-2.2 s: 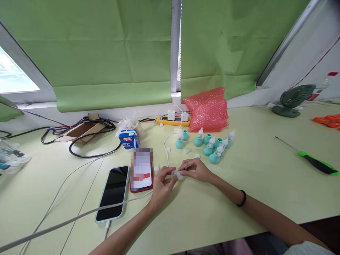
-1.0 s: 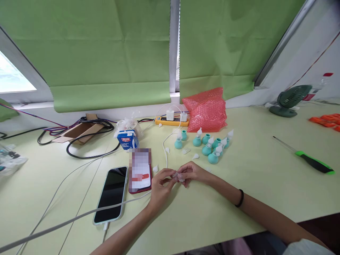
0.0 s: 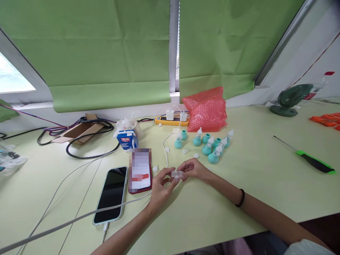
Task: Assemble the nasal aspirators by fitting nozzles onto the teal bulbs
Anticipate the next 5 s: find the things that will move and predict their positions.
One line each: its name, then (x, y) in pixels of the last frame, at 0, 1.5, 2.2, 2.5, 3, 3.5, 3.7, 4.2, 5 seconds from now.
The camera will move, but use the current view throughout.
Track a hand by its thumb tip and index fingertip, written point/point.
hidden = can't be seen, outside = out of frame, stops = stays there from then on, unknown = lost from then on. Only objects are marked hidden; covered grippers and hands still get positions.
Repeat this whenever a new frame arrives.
teal bulb: (206, 139) (206, 139) (206, 136) (215, 123) (193, 172) (192, 179) (192, 180) (193, 183) (174, 184)
clear plastic nozzle base: (177, 174) (176, 176) (178, 178) (177, 175) (175, 174) (179, 177) (180, 179) (185, 185) (172, 173)
left hand: (179, 179)/(177, 170) (177, 178)/(179, 173) (180, 182)/(179, 176) (178, 179)/(178, 173) (177, 178)/(177, 172) (181, 178)/(183, 179) (182, 181)/(183, 180) (185, 190)/(189, 184) (174, 171)/(178, 173)
right hand: (181, 178)/(178, 172) (210, 128)/(208, 125) (208, 137)/(209, 135) (218, 129)/(222, 123) (189, 176)/(187, 170) (190, 180)/(186, 177) (190, 182)/(186, 179) (191, 194)/(188, 187) (196, 165)/(192, 162)

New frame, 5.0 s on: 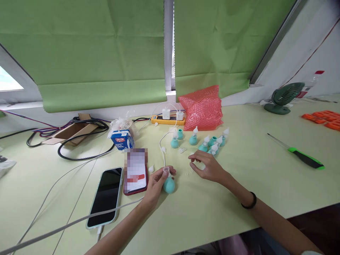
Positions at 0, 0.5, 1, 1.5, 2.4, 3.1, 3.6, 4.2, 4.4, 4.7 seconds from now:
teal bulb: (169, 185) (168, 193) (170, 188) (169, 187) (171, 189) (173, 192) (174, 193) (172, 193) stops
clear plastic nozzle base: (167, 174) (171, 180) (175, 182) (176, 180) (178, 184) (179, 186) stops
white nozzle tip: (192, 154) (192, 154) (192, 158) (192, 162) (181, 178) (183, 182) stops
left hand: (169, 171)/(174, 173) (175, 179)/(176, 179) (182, 187)/(179, 180) (180, 185)/(181, 178) (184, 188)/(185, 186) (184, 190)/(185, 184) (184, 192)/(185, 183) (181, 189)/(180, 179) stops
right hand: (192, 165)/(188, 162) (199, 174)/(194, 169) (197, 162)/(186, 157) (191, 165)/(189, 164) (185, 180)/(187, 175) (187, 183)/(182, 177) (188, 187)/(182, 179) (186, 190)/(177, 181) (185, 189)/(177, 180) (184, 189)/(180, 184)

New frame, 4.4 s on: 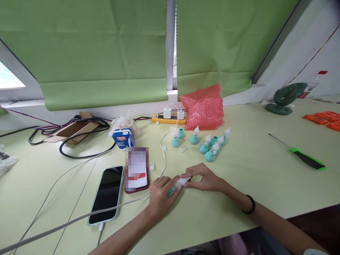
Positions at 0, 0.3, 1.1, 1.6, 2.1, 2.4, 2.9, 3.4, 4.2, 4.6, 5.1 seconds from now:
teal bulb: (172, 191) (172, 191) (173, 191) (173, 201) (178, 184) (193, 159) (195, 158) stops
clear plastic nozzle base: (178, 185) (180, 185) (180, 186) (180, 187) (185, 176) (197, 156) (197, 154) stops
white nozzle tip: (183, 181) (185, 181) (183, 179) (182, 182) (189, 171) (200, 153) (199, 146) stops
left hand: (180, 186)/(179, 178) (181, 187)/(180, 178) (186, 190)/(187, 189) (186, 192)/(189, 191) (180, 189)/(183, 176) (163, 174)/(170, 166) (152, 169)/(157, 167) (152, 172)/(159, 173) (179, 184)/(182, 178) (178, 179)/(180, 180) (176, 178)/(177, 182)
right hand: (186, 187)/(178, 178) (185, 187)/(181, 183) (182, 174)/(179, 179) (181, 174)/(186, 187) (191, 162)/(191, 173) (201, 150)/(198, 154) (198, 148)/(198, 142) (198, 161)/(195, 160) (186, 171)/(186, 170) (182, 180)/(178, 176) (202, 176)/(202, 169)

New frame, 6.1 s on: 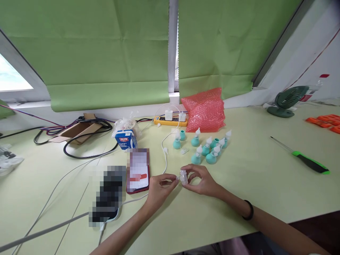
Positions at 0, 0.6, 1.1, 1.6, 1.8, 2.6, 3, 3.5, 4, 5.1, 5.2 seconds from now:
clear plastic nozzle base: (184, 177) (182, 178) (182, 178) (182, 179) (182, 179) (184, 178) (182, 177) (179, 183) (178, 183) (174, 176) (174, 175)
left hand: (178, 181)/(178, 180) (178, 182)/(180, 181) (179, 181)/(181, 181) (179, 183)/(181, 183) (179, 183)/(182, 182) (178, 186)/(184, 180) (174, 180)/(179, 173) (182, 185)/(183, 194) (183, 188)/(181, 194) (178, 179)/(179, 175) (178, 179)/(177, 175)
right hand: (184, 185)/(180, 171) (183, 185)/(179, 173) (182, 187)/(179, 173) (182, 187)/(179, 173) (182, 188)/(179, 173) (182, 188)/(181, 174) (182, 187)/(179, 170) (180, 191)/(177, 175) (180, 192)/(176, 176) (181, 182)/(177, 181) (181, 182)/(176, 180)

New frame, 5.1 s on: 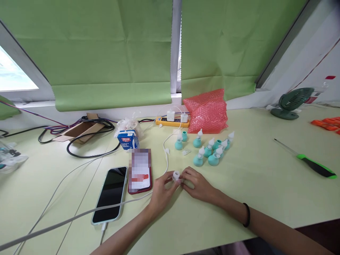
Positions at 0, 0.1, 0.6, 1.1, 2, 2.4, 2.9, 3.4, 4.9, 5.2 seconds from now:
teal bulb: (184, 136) (184, 136) (184, 136) (184, 127) (184, 182) (183, 184) (185, 187) (185, 189) (198, 171) (205, 170)
clear plastic nozzle base: (176, 176) (176, 176) (176, 178) (174, 177) (172, 183) (173, 185) hidden hidden (189, 168) (199, 160)
left hand: (180, 180)/(181, 175) (180, 180)/(179, 175) (180, 182)/(179, 177) (176, 181)/(177, 172) (168, 178)/(165, 190) (169, 179)/(165, 190) (172, 183)/(169, 195) (176, 190)/(174, 197) (172, 167)/(174, 166) (183, 158)/(183, 157)
right hand: (183, 183)/(179, 182) (183, 183)/(178, 181) (188, 130)/(186, 128) (183, 129)/(183, 124) (187, 189)/(180, 179) (185, 184)/(180, 182) (181, 197)/(183, 192) (183, 206)/(188, 196) (189, 174)/(190, 173) (200, 167)/(199, 168)

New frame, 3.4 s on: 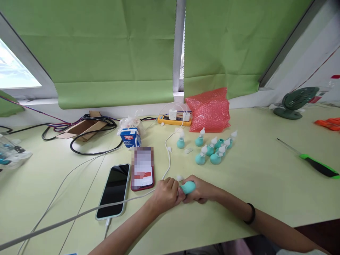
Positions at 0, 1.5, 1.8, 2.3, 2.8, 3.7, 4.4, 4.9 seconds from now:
teal bulb: (188, 187) (202, 169) (208, 167) (211, 167) (205, 170) (200, 176) (197, 178) (197, 180)
clear plastic nozzle base: hidden (193, 166) (202, 159) (205, 154) (193, 162) (185, 170) stops
white nozzle tip: (169, 149) (169, 149) (169, 149) (176, 153) (184, 159) (176, 167) stops
left hand: (179, 187)/(177, 194) (175, 164)/(177, 164) (185, 157)/(185, 155) (178, 155)/(179, 153) (180, 156)/(181, 157) (175, 168)/(177, 165) (177, 167)/(178, 165) (180, 167)/(180, 169)
right hand: (186, 203)/(191, 193) (193, 172)/(194, 171) (204, 165)/(202, 166) (206, 164)/(203, 165) (196, 170)/(197, 171) (190, 178)/(189, 175) (188, 179)/(190, 178) (188, 174)/(188, 181)

